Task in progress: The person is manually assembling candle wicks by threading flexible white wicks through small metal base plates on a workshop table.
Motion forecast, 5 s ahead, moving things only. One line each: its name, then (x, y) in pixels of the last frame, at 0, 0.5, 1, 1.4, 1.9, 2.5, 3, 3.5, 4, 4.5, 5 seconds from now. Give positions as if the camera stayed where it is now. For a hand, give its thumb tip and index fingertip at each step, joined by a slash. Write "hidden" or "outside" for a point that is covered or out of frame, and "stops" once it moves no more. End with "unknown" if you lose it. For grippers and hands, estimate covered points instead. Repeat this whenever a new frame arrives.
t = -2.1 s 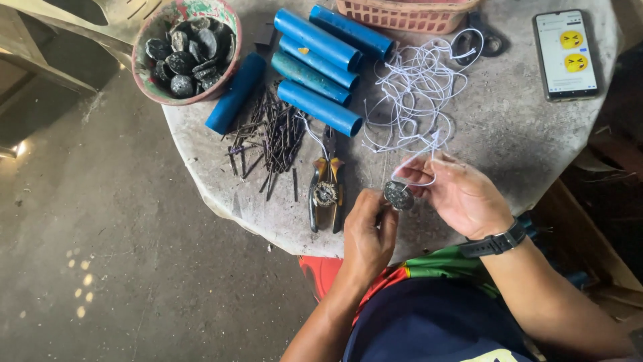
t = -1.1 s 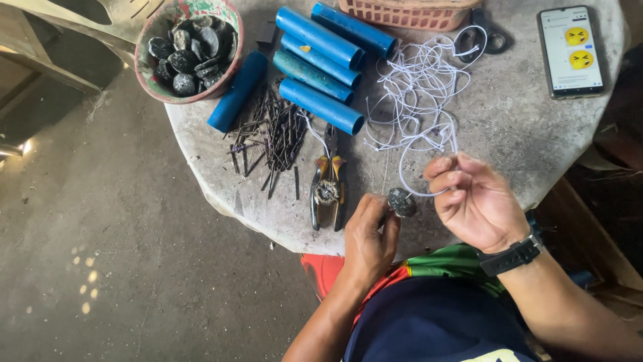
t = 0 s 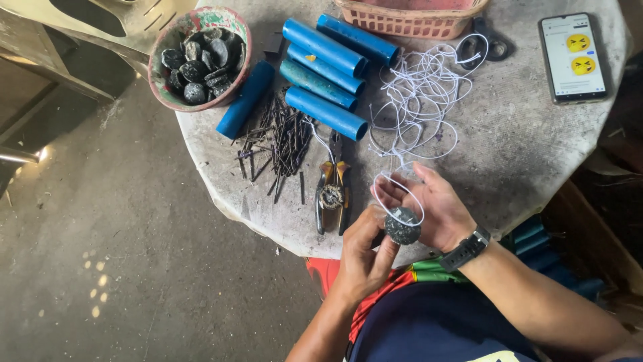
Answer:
dark round disc: (403, 226) (395, 239) (403, 243) (406, 259) (397, 251) (403, 248) (419, 247) (394, 214) (465, 177) (473, 204) (440, 226)
white cord loop: (398, 199) (390, 228) (393, 230) (405, 242) (396, 247) (402, 243) (416, 245) (426, 220) (488, 188) (548, 194) (516, 224)
left hand: (398, 231)/(401, 234) (389, 248)/(397, 231) (403, 252)/(408, 241) (412, 263)/(416, 252) (404, 258)/(413, 238) (413, 254)/(419, 249) (426, 245)/(429, 253) (397, 217)/(404, 202) (472, 179)/(475, 179) (476, 207)/(482, 207) (444, 228)/(448, 234)
right hand: (414, 165)/(390, 178) (396, 176)/(384, 200) (388, 236)/(387, 189) (392, 230)/(380, 225) (400, 258)/(380, 242) (401, 251)/(387, 245) (405, 241)/(401, 239) (472, 216)/(466, 222) (554, 194)/(534, 196) outside/(634, 189) (626, 207)/(609, 219)

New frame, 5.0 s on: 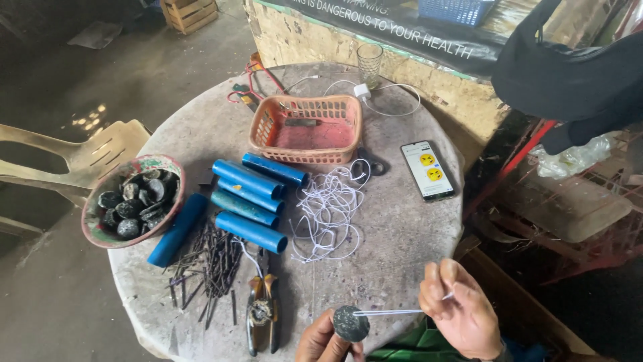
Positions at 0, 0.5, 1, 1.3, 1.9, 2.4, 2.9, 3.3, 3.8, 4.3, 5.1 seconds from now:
dark round disc: (351, 324) (325, 326) (310, 336) (289, 345) (298, 356) (346, 323) (352, 312) (352, 316) (343, 299) (349, 285) (354, 306)
white cord loop: (394, 312) (338, 321) (308, 326) (280, 340) (316, 353) (374, 320) (381, 308) (375, 308) (368, 306) (368, 289) (358, 321)
thin metal hook tool: hidden hidden hidden hidden hidden hidden hidden hidden (335, 309) (341, 304) (353, 329)
left hand: (352, 325)/(361, 330) (323, 327)/(326, 339) (303, 344)/(313, 349) (283, 351)/(292, 359) outside/(318, 347) (342, 334)/(346, 336) (340, 330)/(348, 332) (345, 329)/(350, 332) (337, 315)/(339, 321) (337, 325)/(350, 301) (358, 334)/(368, 339)
right hand: (454, 285)/(452, 295) (339, 322)/(339, 317) (309, 314)/(310, 307) (283, 330)/(280, 325) (307, 356)/(303, 342) (355, 323)/(348, 314) (361, 328)/(353, 297) (355, 334)/(356, 298) (344, 315)/(341, 293) (353, 292)/(345, 280) (360, 308)/(348, 296)

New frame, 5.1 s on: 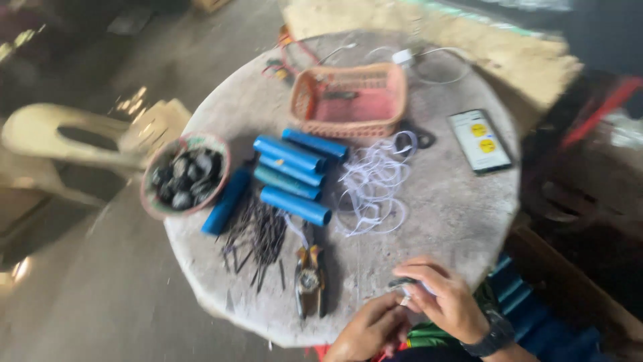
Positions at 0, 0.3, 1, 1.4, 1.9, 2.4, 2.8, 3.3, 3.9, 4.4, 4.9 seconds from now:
dark round disc: (404, 282) (430, 262) (394, 293) (394, 293) (394, 294) (399, 277) (399, 270) (393, 276) (394, 277) (387, 293) (400, 299)
white cord loop: (408, 296) (435, 272) (414, 294) (414, 294) (414, 295) (416, 275) (423, 272) (421, 278) (423, 277) (420, 277) (401, 276)
thin metal hook tool: (401, 303) (399, 313) (210, 278) (231, 274) (261, 268) (298, 260) (352, 282) (353, 277) (365, 280) (352, 294) (358, 299)
short dark stick: hidden hidden hidden hidden hidden (328, 260) (388, 280) (389, 281) (394, 282) (388, 296) (403, 303)
left hand: (406, 308)/(417, 313) (402, 320)/(416, 316) (218, 287)/(219, 284) (232, 252)/(228, 253) (246, 236)/(242, 237) (322, 256)/(322, 244) (375, 275)/(373, 271) (378, 275)/(368, 275) (386, 281)/(376, 272) (369, 292)/(369, 295) (383, 303)/(375, 306)
right hand: (410, 284)/(397, 272) (429, 264)/(422, 260) (390, 298)/(385, 287) (391, 298)/(384, 286) (393, 297)/(385, 288) (401, 274)/(394, 259) (399, 275)/(392, 251) (402, 286)/(388, 258) (404, 284)/(390, 262) (428, 246)/(412, 233) (404, 261)/(397, 246)

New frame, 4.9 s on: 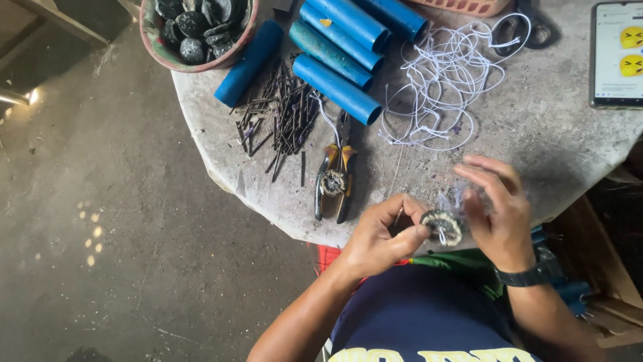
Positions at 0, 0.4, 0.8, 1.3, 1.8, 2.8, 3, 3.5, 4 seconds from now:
dark round disc: (442, 227) (444, 219) (448, 221) (429, 216) (364, 196) (368, 181) stops
white cord loop: (452, 204) (449, 227) (448, 231) (387, 187) (338, 152) (335, 146) stops
thin metal hook tool: (398, 217) (403, 218) (410, 223) (393, 219) hidden hidden hidden hidden hidden
short dark stick: (440, 230) (442, 223) (446, 226) (429, 218) (406, 204) (368, 181) stops
left hand: (427, 230)/(417, 231) (431, 222)/(415, 225) (434, 226)/(427, 227) (418, 217)/(412, 223) (365, 199)/(353, 194) (242, 222)/(270, 204) (246, 189)/(266, 190) (245, 190)/(263, 189) (245, 187)/(263, 187)
right hand: (465, 188)/(460, 169) (466, 237)/(444, 215) (457, 238)/(445, 214) (434, 210)/(434, 205) (468, 192)/(465, 176) (404, 23)/(399, 12) (308, 18)/(301, 9) (193, 36)/(197, 29) (200, 13)/(207, 7)

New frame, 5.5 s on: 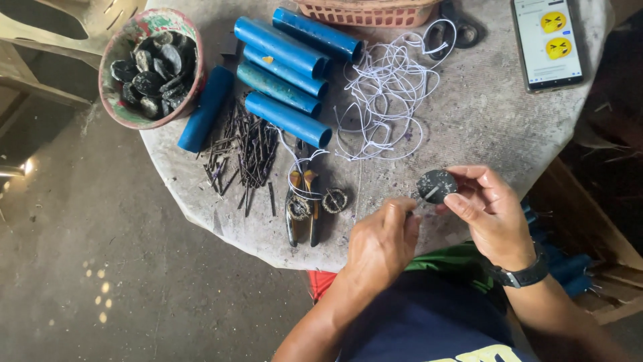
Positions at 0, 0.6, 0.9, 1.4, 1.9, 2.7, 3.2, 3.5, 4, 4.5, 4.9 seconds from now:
thin metal hook tool: (418, 203) (416, 205) (415, 210) (416, 218) (409, 225) (370, 237) (353, 242) (352, 238) hidden hidden hidden
dark round disc: (437, 186) (440, 182) (434, 187) (441, 196) (438, 207) (380, 225) (360, 231) (360, 227) (355, 208) (368, 217) (351, 231)
white cord loop: hidden hidden hidden hidden hidden hidden (393, 119) (404, 73) (435, 139) (399, 182) (398, 186)
left hand: (415, 217)/(411, 205) (411, 224)/(403, 209) (413, 228)/(404, 214) (412, 234)/(405, 220) (408, 236)/(407, 228) (369, 240)/(371, 241) (350, 245)/(352, 246) (350, 241)/(352, 242) (346, 225)/(350, 219) (357, 233)/(366, 226) (341, 244)/(346, 240)
right hand: (450, 200)/(451, 174) (450, 196)/(457, 171) (447, 201)/(456, 179) (453, 200)/(437, 182) (446, 202)/(429, 196) (411, 160)/(408, 143) (390, 111)/(391, 106) (412, 28)/(409, 29) (434, 61)/(422, 65) (406, 123)/(397, 125) (431, 147)/(428, 146)

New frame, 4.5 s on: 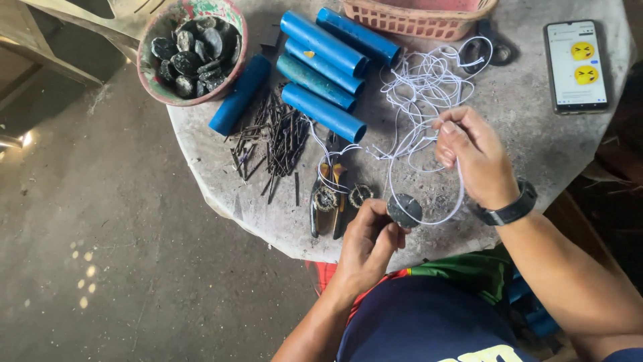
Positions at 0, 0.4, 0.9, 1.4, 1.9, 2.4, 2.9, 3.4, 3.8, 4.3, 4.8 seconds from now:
thin metal hook tool: hidden hidden hidden hidden hidden (426, 222) (435, 247) (253, 199) (261, 192) (272, 182) (284, 172)
dark round disc: (404, 210) (391, 220) (380, 215) (390, 218) (416, 217) (436, 200) (447, 194) (444, 207) stops
white cord loop: (434, 181) (435, 184) (452, 194) (490, 192) (432, 212) (446, 189) (456, 181) (453, 194) (455, 192) (452, 193) (451, 189)
left hand: (391, 225)/(400, 220) (383, 230)/(384, 229) (377, 223)/(375, 229) (387, 224)/(391, 226) (409, 224)/(415, 233) (422, 227)/(434, 232) (431, 252)/(444, 255) (262, 205)/(260, 199) (284, 173)/(278, 173) (286, 168)/(274, 167) (298, 171)/(293, 173)
right hand: (448, 125)/(438, 126) (465, 152)/(461, 151) (528, 190)/(516, 184) (600, 167)/(574, 181) (417, 234)/(426, 216) (446, 202)/(446, 199) (460, 194)/(457, 192) (456, 210)/(455, 208) (458, 208)/(455, 205) (455, 208)/(453, 204) (455, 201)/(449, 198)

